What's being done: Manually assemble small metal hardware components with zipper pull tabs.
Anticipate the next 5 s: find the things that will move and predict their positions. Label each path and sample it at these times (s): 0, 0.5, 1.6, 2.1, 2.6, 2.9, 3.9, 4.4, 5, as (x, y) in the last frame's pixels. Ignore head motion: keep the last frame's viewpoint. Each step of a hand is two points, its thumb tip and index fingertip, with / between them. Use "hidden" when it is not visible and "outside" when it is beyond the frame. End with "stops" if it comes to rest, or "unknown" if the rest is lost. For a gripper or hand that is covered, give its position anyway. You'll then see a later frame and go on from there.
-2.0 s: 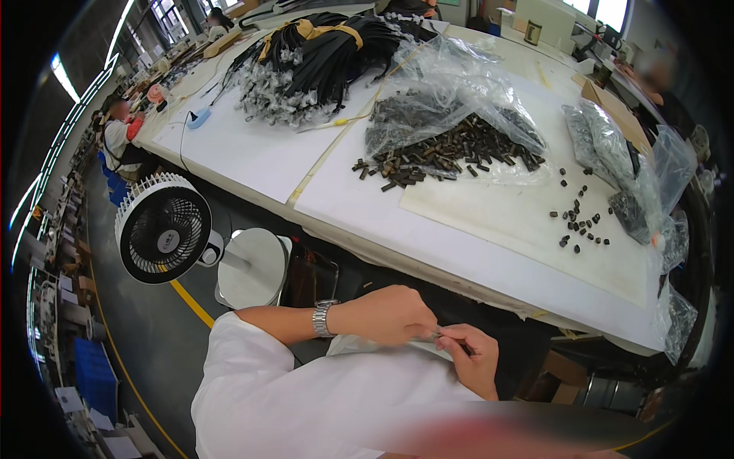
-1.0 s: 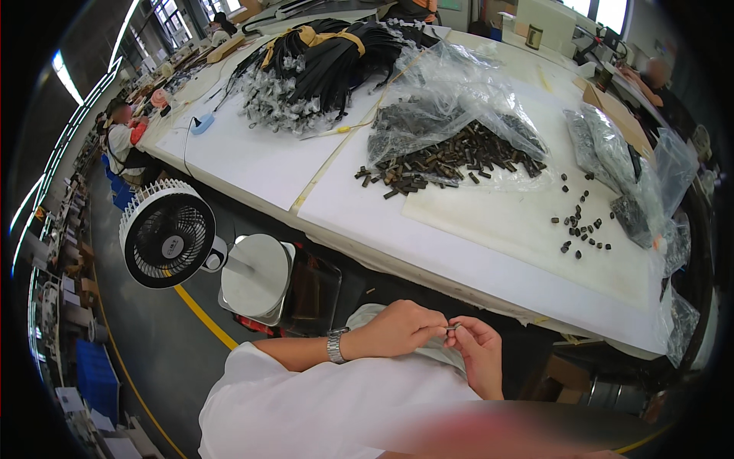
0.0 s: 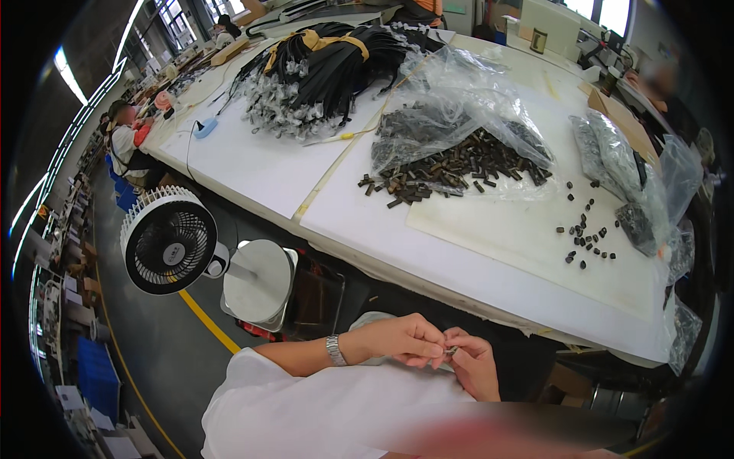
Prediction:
small metal snips with yellow handle: (444, 350) (446, 345) (444, 333) (449, 337) (449, 344) (448, 354) (445, 342) (445, 349) (444, 340)
left hand: (444, 351)/(433, 366) (445, 347)/(441, 351) (435, 340)/(441, 330) (435, 342)/(442, 334) (429, 343)/(429, 338) (443, 354)/(437, 356) (441, 344)/(440, 344) (437, 345)/(435, 348) (450, 338)/(436, 356)
right hand: (455, 351)/(448, 341) (462, 342)/(458, 337) (466, 340)/(464, 335) (459, 347)/(461, 342) (460, 351)/(459, 342) (458, 353)/(452, 350) (458, 350)/(458, 335) (459, 350)/(452, 343) (455, 350)/(453, 334)

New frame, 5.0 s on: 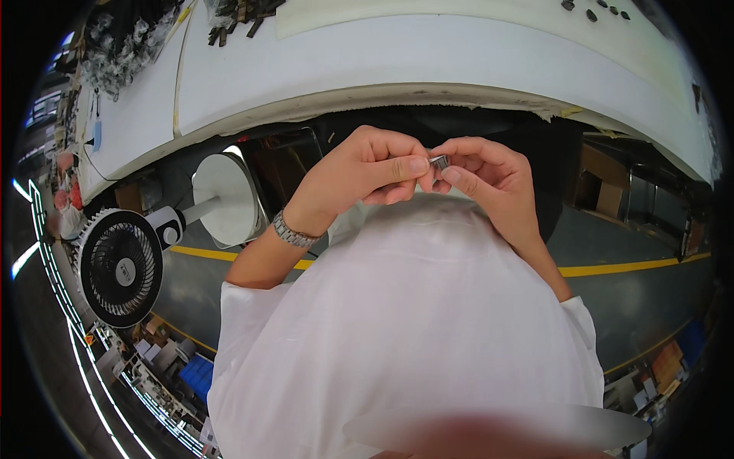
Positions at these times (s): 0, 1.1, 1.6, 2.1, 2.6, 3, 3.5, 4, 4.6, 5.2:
small metal snips with yellow handle: (424, 163) (383, 207) (420, 199) (381, 249) (344, 115) (318, 22) (298, 10) hidden hidden (265, 11)
small dark metal cap: (440, 163) (440, 180) (437, 192) (433, 226) (458, 184) outside hidden hidden hidden hidden
left hand: (430, 158)/(424, 190) (430, 173)/(417, 210) (421, 203)/(424, 206) (419, 227)/(416, 252) (443, 199)/(440, 218) (330, 22)/(323, 9) (302, 14)/(296, 9) (269, 5)/outside (281, 2)/outside (298, 13)/(296, 7)
right hand: (447, 170)/(436, 148) (443, 188)/(438, 166) (438, 208)/(443, 184) (436, 233)/(433, 217) (460, 193)/(466, 186) (598, 2)/(595, 0) outside (554, 5)/(555, 1) (552, 0)/outside (504, 107)/(505, 85)

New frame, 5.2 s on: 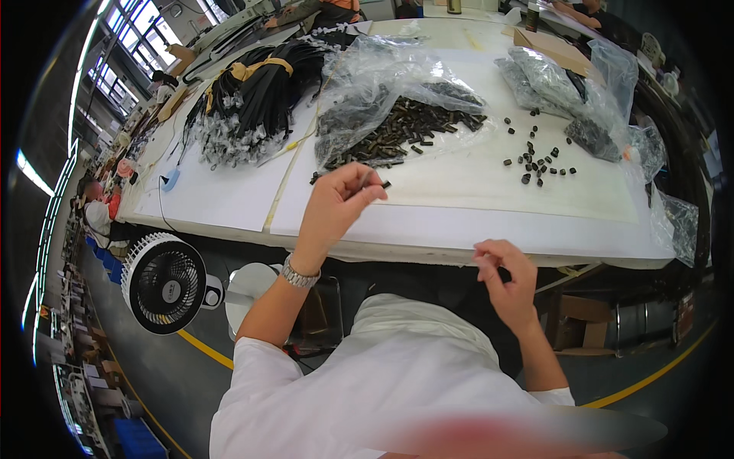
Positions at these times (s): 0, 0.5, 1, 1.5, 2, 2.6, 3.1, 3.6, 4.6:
small metal snips with yellow handle: (361, 181) (422, 299) (420, 301) (423, 301) (414, 303) (426, 296) (431, 305) (427, 306) (414, 309)
small dark bronze metal piece: (385, 185) (442, 313) (434, 306) (437, 308) (432, 307) (435, 302) (437, 307) (434, 308) (434, 321)
left hand: (378, 190)/(377, 186) (438, 313)/(437, 312) (429, 309)/(429, 304) (435, 308)/(437, 302) (431, 312)/(436, 303) (433, 303)/(434, 296) (431, 307)/(436, 299) (426, 306)/(434, 299) (429, 320)/(430, 314)
right hand: (480, 262)/(480, 247) (445, 315)/(441, 307) (440, 308)/(439, 304) (439, 311)/(437, 312) (440, 308)/(432, 311) (441, 302)/(438, 304) (440, 305)/(436, 304) (443, 304)/(437, 306) (440, 322)/(436, 321)

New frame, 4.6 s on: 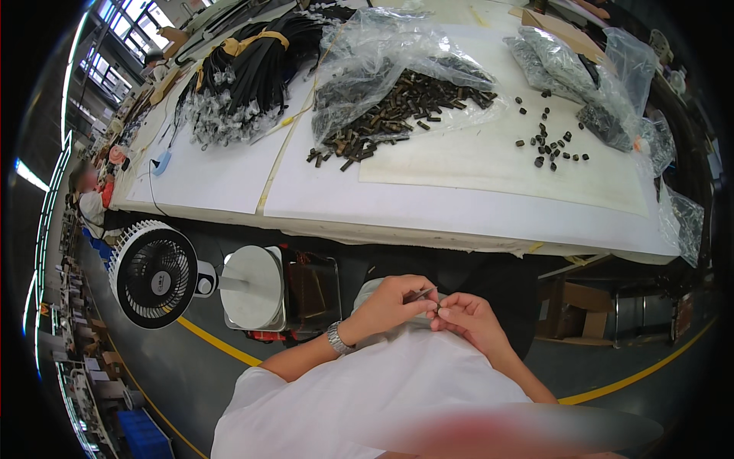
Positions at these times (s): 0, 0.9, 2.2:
small metal snips with yellow handle: (417, 295) (412, 314) (396, 305)
small dark bronze metal piece: (438, 308) (430, 328) (430, 284)
left hand: (433, 307)/(433, 300) (429, 331)/(426, 327) (424, 282)/(430, 280)
right hand: (445, 309)/(440, 307) (435, 332)/(438, 329) (435, 288)/(433, 276)

